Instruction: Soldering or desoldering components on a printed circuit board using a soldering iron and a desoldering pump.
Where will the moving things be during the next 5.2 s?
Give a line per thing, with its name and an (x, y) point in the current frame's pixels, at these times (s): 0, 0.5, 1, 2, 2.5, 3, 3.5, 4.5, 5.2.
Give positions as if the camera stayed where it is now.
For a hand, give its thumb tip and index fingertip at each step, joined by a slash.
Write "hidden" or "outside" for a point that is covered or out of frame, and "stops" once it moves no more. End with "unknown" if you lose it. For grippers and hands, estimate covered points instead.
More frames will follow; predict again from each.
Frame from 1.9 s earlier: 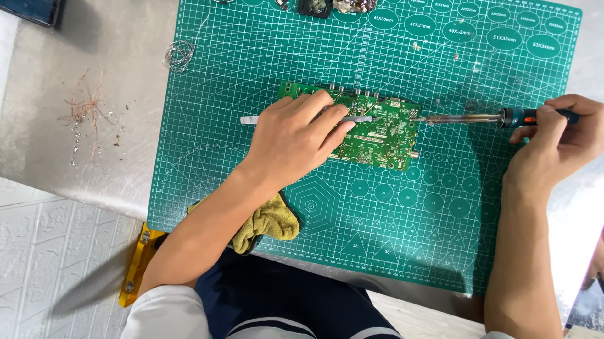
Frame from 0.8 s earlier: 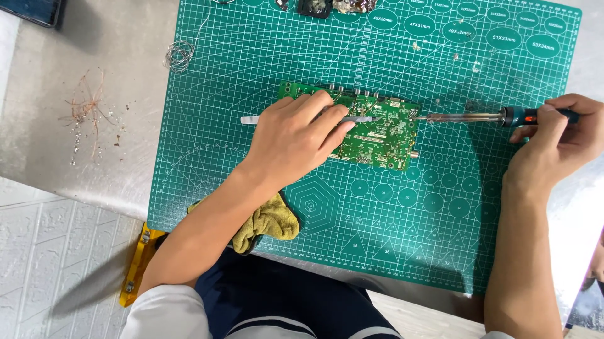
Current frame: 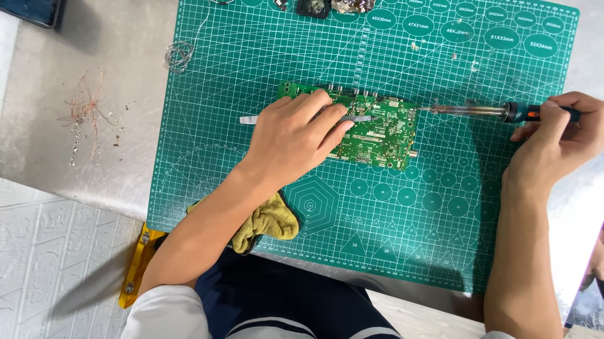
teal-handled soldering iron: (512, 112) (514, 112) (512, 112) (495, 118) (483, 122) (460, 132) (458, 137) (461, 137) (456, 136)
silver metal tweezers: (309, 120) (309, 119) (310, 119) (281, 103) (296, 110) (295, 104) (300, 114) (304, 117) (305, 117)
left hand: (350, 122)/(343, 112) (351, 120)/(343, 110) (350, 120)/(343, 113) (336, 103)/(315, 100) (348, 117)/(324, 111) (349, 117)/(326, 111) (350, 141)/(324, 125) (355, 142)/(334, 124) (354, 140)/(333, 125)
right hand: (551, 107)/(551, 109) (551, 108)/(553, 108) (549, 105)/(549, 107) (530, 113)/(532, 109) (514, 115)/(520, 113) (485, 119)/(502, 120) (483, 123)/(499, 121) (486, 120)/(498, 120) (481, 123)/(493, 122)

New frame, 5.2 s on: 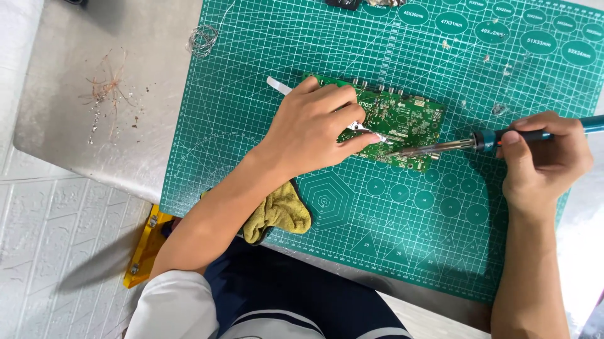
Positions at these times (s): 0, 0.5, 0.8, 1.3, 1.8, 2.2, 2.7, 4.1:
teal-handled soldering iron: (483, 140) (483, 141) (481, 141) (481, 141) (477, 140) (473, 140) stops
right hand: (511, 129)/(524, 129) (511, 128)/(527, 130) (508, 128)/(524, 130) (507, 127)/(521, 129) (504, 129)/(517, 130) (499, 129)/(513, 129) stops

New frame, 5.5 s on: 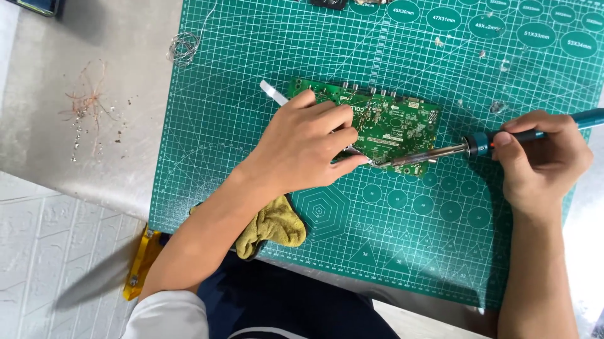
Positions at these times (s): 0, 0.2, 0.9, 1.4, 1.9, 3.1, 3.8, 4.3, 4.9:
right hand: (502, 129)/(515, 131) (502, 129)/(517, 131) (503, 128)/(519, 129) (504, 128)/(519, 129) (507, 128)/(521, 129) (507, 128)/(521, 129) (511, 128)/(526, 129) stops

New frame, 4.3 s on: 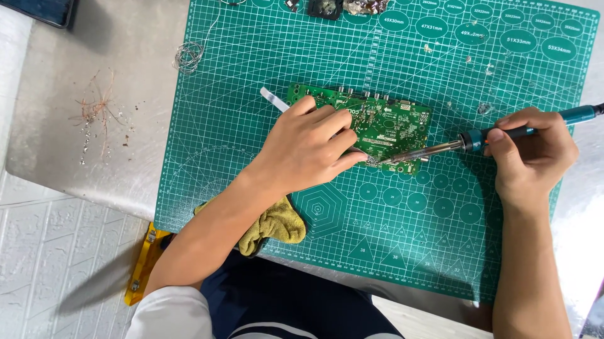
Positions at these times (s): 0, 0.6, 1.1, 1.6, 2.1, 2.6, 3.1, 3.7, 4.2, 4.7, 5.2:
teal-handled soldering iron: (472, 140) (472, 140) (471, 141) (460, 146) (448, 144) stops
silver metal tweezers: (318, 127) (319, 127) (313, 125) (306, 121) (294, 118) stops
left hand: (368, 156)/(344, 140) (368, 156)/(345, 141) (364, 152)/(341, 135) (356, 150)/(329, 134) (344, 147)/(316, 132) (340, 158)/(325, 136) (338, 150)/(319, 134) (339, 150)/(320, 136) stops
right hand: (494, 127)/(508, 128) (494, 128)/(511, 129) (492, 129)/(509, 130) (481, 134)/(499, 135) (465, 139)/(484, 138) stops

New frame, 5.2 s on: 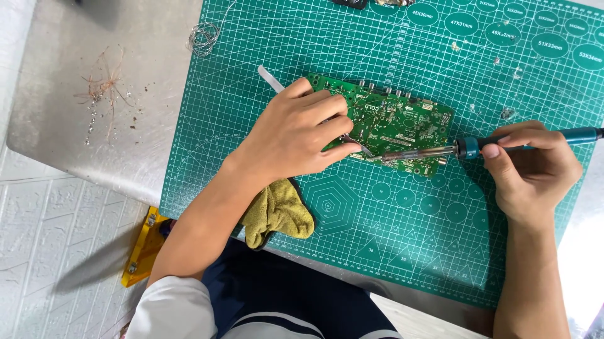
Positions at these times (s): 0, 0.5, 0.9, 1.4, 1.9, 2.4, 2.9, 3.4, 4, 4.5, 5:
teal-handled soldering iron: (465, 148) (469, 147) (472, 148) (468, 147) (474, 149) (466, 166) (469, 169) (484, 164) (475, 157) (473, 158) (480, 155)
right hand: (488, 142)/(506, 147) (491, 141)/(508, 144) (494, 140)/(512, 144) (490, 141)/(508, 144) (497, 142)/(514, 147) (483, 166)/(508, 171) (483, 172)/(510, 176) (503, 165)/(531, 171) (494, 151)/(517, 158) (495, 152)/(519, 161) (501, 151)/(525, 158)

